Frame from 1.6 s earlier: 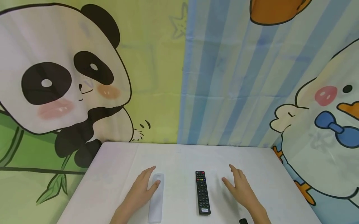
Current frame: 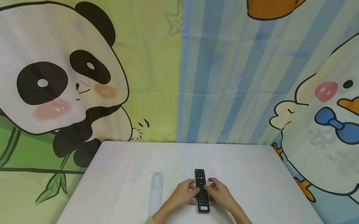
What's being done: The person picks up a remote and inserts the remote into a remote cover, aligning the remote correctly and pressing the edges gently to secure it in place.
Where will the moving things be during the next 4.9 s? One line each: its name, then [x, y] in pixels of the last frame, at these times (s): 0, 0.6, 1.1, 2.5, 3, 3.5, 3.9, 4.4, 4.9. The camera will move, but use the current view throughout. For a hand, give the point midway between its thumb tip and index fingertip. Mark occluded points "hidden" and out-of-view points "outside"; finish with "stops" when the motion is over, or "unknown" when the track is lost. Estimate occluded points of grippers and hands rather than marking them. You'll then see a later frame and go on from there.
black remote control: [202, 190] [202, 191] [198, 188] [182, 185] [183, 177] [182, 177] [177, 182] [181, 183] [181, 182]
left hand: [196, 186] [197, 190] [193, 187] [175, 184] [173, 185] [173, 183] [172, 183] [176, 184] [177, 184]
right hand: [205, 184] [203, 187] [199, 184] [183, 180] [185, 177] [184, 179] [181, 183] [184, 184] [185, 184]

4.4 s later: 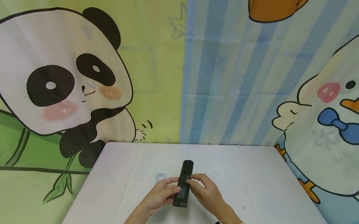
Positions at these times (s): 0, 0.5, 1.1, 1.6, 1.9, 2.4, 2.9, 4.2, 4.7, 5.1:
black remote control: [184, 183] [185, 182] [187, 182] [184, 180] [182, 173] [173, 164] [170, 163] [165, 167] [169, 165] [176, 164]
translucent silicone remote cover: [160, 177] [160, 177] [160, 177] [160, 177] [160, 177] [160, 177] [160, 177] [157, 197] [157, 197] [163, 200]
left hand: [179, 184] [180, 184] [182, 183] [177, 184] [161, 182] [154, 182] [154, 183] [156, 183] [159, 178] [165, 177]
right hand: [187, 184] [188, 184] [190, 172] [185, 174] [184, 168] [174, 159] [172, 158] [166, 162] [170, 160] [177, 159]

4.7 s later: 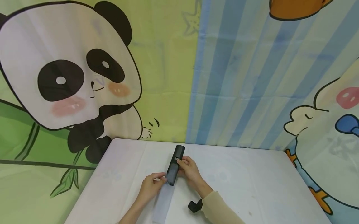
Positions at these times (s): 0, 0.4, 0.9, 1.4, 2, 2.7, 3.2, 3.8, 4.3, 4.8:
black remote control: [176, 165] [183, 165] [192, 165] [192, 168] [185, 159] [182, 158] [179, 159] [179, 160] [182, 158] [182, 158]
translucent silicone remote cover: [164, 199] [178, 217] outside outside outside outside outside [229, 223] [206, 215] [199, 218]
left hand: [165, 178] [171, 178] [180, 181] [187, 185] [183, 178] [184, 176] [184, 176] [183, 176] [181, 176] [181, 178]
right hand: [176, 160] [184, 160] [193, 160] [193, 161] [195, 171] [191, 182] stops

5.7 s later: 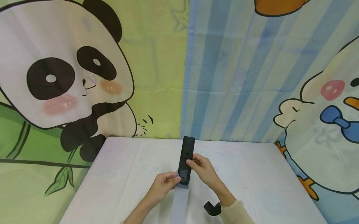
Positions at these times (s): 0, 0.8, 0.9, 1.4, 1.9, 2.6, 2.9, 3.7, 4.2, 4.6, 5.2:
black remote control: [186, 161] [185, 163] [186, 163] [186, 166] [184, 166] [182, 163] [180, 163] [177, 170] [175, 167] [181, 165] [184, 162]
translucent silicone remote cover: [180, 200] [180, 200] [181, 200] [180, 201] [179, 198] [182, 196] [180, 193] [180, 202] [180, 197] [181, 197] [179, 191]
left hand: [180, 179] [182, 176] [182, 176] [182, 179] [180, 175] [179, 172] [177, 170] [171, 158] [170, 155] [175, 154] [175, 168]
right hand: [185, 162] [185, 164] [185, 164] [186, 163] [185, 163] [187, 166] [186, 178] [184, 181] [181, 172] [181, 162] [185, 157]

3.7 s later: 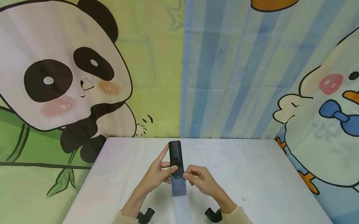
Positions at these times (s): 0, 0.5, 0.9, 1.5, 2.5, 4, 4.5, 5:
black remote control: [177, 168] [175, 165] [180, 164] [184, 160] [186, 162] [183, 169] [181, 172] [183, 170]
translucent silicone remote cover: [181, 200] [181, 195] [181, 195] [179, 189] [182, 187] [189, 192] [184, 197] [181, 194]
left hand: [170, 157] [169, 154] [175, 153] [175, 167] [178, 162] [175, 155] [177, 159] [174, 173]
right hand: [184, 179] [181, 171] [180, 160] [184, 155] [186, 158] [187, 164] [183, 158] [184, 154]

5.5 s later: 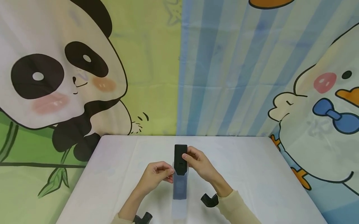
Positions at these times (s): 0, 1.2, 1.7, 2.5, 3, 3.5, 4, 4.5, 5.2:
left hand: [172, 173] [176, 160] [172, 156] [173, 159] [173, 158] [179, 159] [175, 175] [174, 167] [178, 160]
right hand: [181, 158] [181, 162] [185, 175] [183, 172] [183, 169] [183, 155] stops

